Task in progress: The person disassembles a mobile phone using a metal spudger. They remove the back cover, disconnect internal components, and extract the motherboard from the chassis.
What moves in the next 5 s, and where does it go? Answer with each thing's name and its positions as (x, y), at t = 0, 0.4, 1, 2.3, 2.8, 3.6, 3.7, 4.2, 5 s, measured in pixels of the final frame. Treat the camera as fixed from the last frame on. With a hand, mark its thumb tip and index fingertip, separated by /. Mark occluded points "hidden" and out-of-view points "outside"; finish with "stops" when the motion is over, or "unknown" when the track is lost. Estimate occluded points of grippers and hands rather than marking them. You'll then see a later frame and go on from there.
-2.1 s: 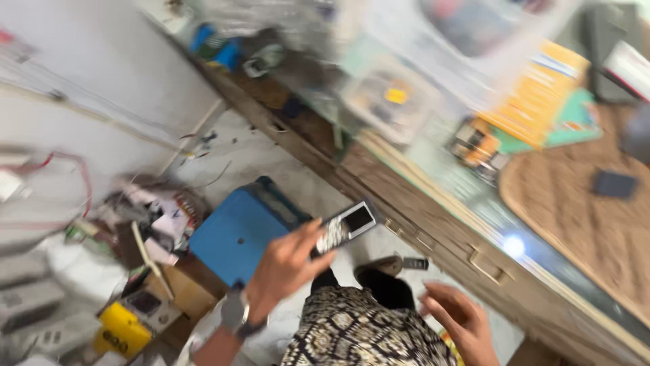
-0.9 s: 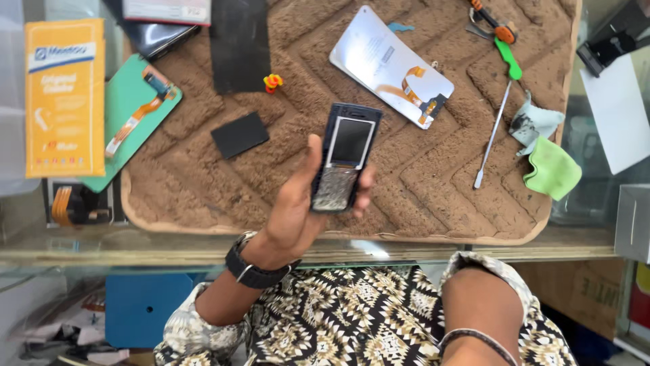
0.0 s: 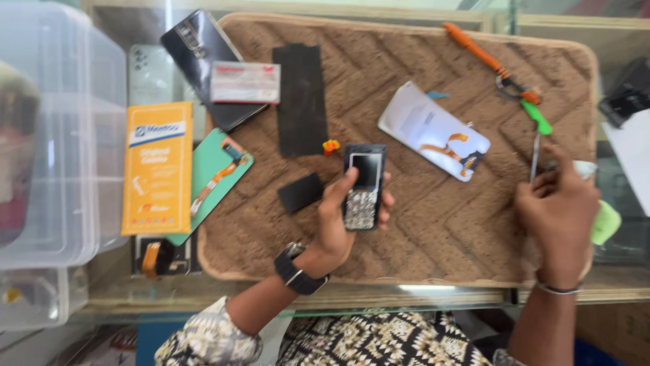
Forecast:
dark keypad phone with exposed circuit board: (364, 187) (363, 185) (371, 188) (374, 187) (391, 193) (366, 184) stops
metal spudger: (534, 175) (522, 208) (476, 190) (488, 190) (447, 212) (470, 200) (468, 205) (452, 218) (451, 230)
left hand: (348, 170)/(385, 176) (336, 164)/(387, 174) (350, 167)/(395, 179) (353, 168)/(399, 172) (377, 191)/(403, 183) (341, 163)/(389, 169) (341, 163)/(388, 168) (342, 162)/(389, 167) (338, 163)/(380, 164)
right hand: (535, 186)/(546, 151) (534, 223)/(522, 203) (465, 189)/(448, 180) (485, 193)/(469, 189) (429, 205)/(425, 180) (482, 192)/(439, 194) (461, 200)/(435, 201) (426, 207)/(426, 200) (420, 219)/(417, 212)

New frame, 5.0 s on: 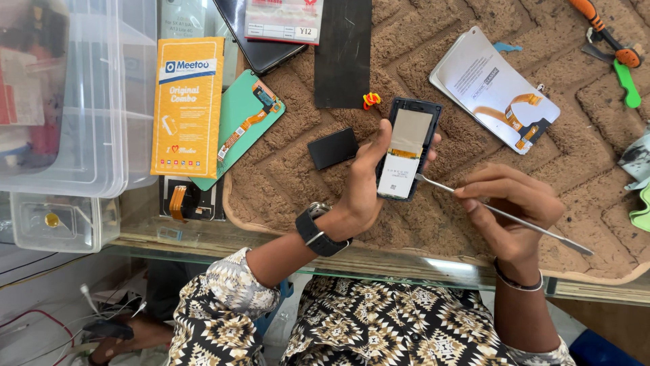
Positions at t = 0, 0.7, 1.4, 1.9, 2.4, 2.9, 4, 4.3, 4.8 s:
dark keypad phone with exposed circuit board: (407, 149) (402, 147) (404, 137) (408, 140) (404, 136) (401, 142) (396, 143) (394, 143) (407, 144)
metal spudger: (505, 215) (487, 226) (481, 214) (489, 209) (491, 219) (478, 234) (471, 240) (477, 236) (500, 219)
left hand: (380, 123)/(429, 129) (375, 119)/(425, 125) (374, 122)/(419, 124) (377, 119)/(417, 133) (373, 117)/(412, 129) (421, 157)/(415, 126) (422, 150)/(411, 126) (422, 148)/(407, 127) (407, 132)/(405, 115)
right hand: (467, 197)/(465, 189) (455, 200)/(459, 192) (456, 190)/(457, 179) (457, 185)/(452, 177) (467, 194)/(465, 185) (455, 204)/(454, 198) (427, 194)/(425, 187) (432, 189)/(431, 182) (443, 174)/(449, 172)

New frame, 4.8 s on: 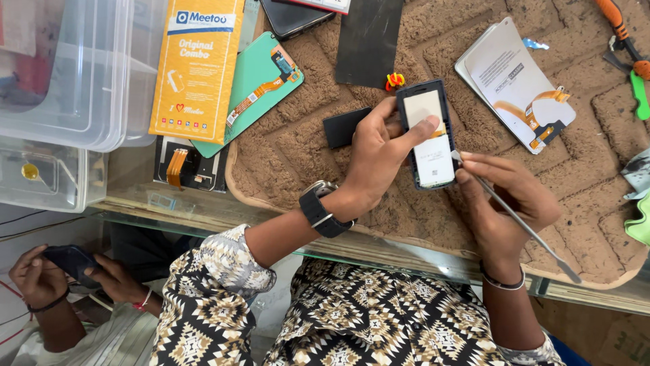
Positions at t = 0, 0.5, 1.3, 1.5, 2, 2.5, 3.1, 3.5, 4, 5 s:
dark keypad phone with exposed circuit board: (428, 134) (425, 122) (432, 123) (431, 122) (434, 135) (443, 168) (428, 153) (422, 150) (425, 151) (420, 142)
metal spudger: (516, 218) (524, 220) (490, 198) (484, 196) (493, 201) (522, 198) (531, 209) (521, 215) (513, 225) (505, 222)
left hand: (431, 121)/(428, 104) (425, 113)/(426, 90) (422, 107)/(432, 99) (426, 112)/(433, 97) (427, 115)/(437, 116) (445, 144)/(451, 134) (445, 141)/(450, 130) (440, 135)/(444, 136) (444, 142)/(447, 136) (426, 112)/(448, 114)
right hand: (461, 168)/(468, 166) (461, 175)/(470, 178) (428, 179)/(464, 149) (423, 178)/(452, 148) (434, 182)/(460, 160) (490, 150)/(496, 153) (498, 177)/(489, 168) (460, 193)/(468, 189) (450, 200)/(451, 196) (437, 194)/(448, 188)

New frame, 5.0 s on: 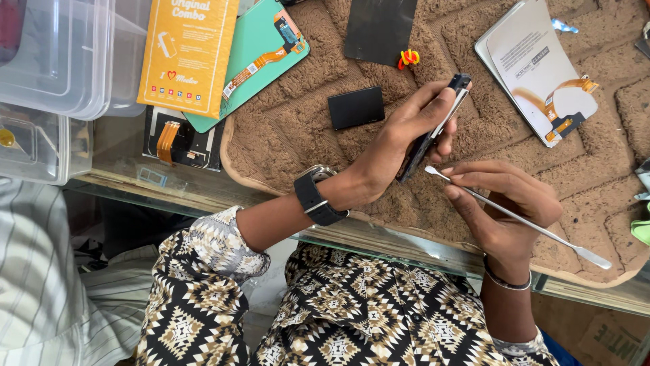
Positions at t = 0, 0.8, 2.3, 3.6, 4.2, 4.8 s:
dark keypad phone with exposed circuit board: (434, 128) (423, 122) (465, 150) (461, 155) (465, 162) (465, 164)
metal spudger: (518, 218) (509, 189) (593, 207) (591, 187) (595, 200) (583, 203)
left hand: (444, 96)/(465, 100) (425, 94)/(445, 100) (475, 136)/(478, 147) (477, 153)/(482, 152) (480, 160)/(488, 161) (486, 150)/(491, 155)
right hand: (447, 184)/(460, 179) (463, 166)/(474, 145) (544, 177)/(529, 170) (518, 175)/(518, 165) (518, 185)/(520, 176) (512, 184)/(511, 176)

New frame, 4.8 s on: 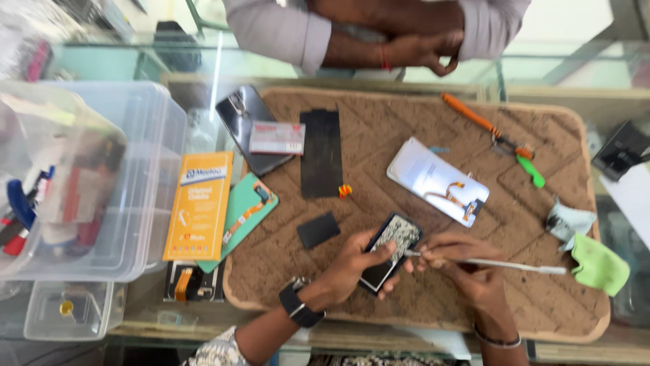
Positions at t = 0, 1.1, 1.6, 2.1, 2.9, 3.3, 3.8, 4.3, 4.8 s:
right hand: (435, 260)/(430, 255) (436, 257)/(432, 248) (436, 252)/(434, 247) (433, 249)/(431, 244) (439, 257)/(434, 251) (438, 262)/(434, 254) (438, 263)/(431, 256) (440, 260)/(432, 254) (440, 245)/(436, 238)

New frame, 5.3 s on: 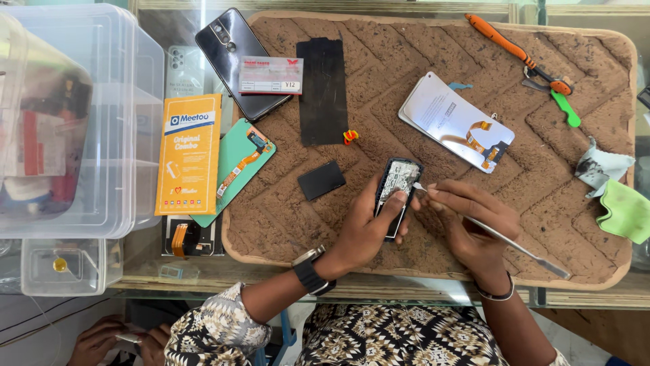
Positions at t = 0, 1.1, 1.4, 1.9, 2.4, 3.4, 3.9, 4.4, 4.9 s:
metal spudger: (492, 231) (474, 234) (466, 237) (456, 238) (510, 206) (491, 230) (460, 240) (453, 244) (478, 225)
left hand: (401, 194)/(411, 183) (400, 194)/(407, 186) (402, 197)/(406, 188) (398, 188)/(406, 191) (402, 194)/(409, 184) (404, 195)/(410, 186) (402, 196)/(407, 188) (405, 201)/(397, 197) (405, 202)/(402, 201)
right hand: (435, 200)/(435, 191) (430, 197)/(431, 190) (425, 196)/(429, 189) (419, 202)/(417, 194) (443, 195)/(450, 185) (439, 198)/(439, 197) (428, 200)/(429, 200) (420, 202)/(425, 203) (434, 201)/(436, 198)

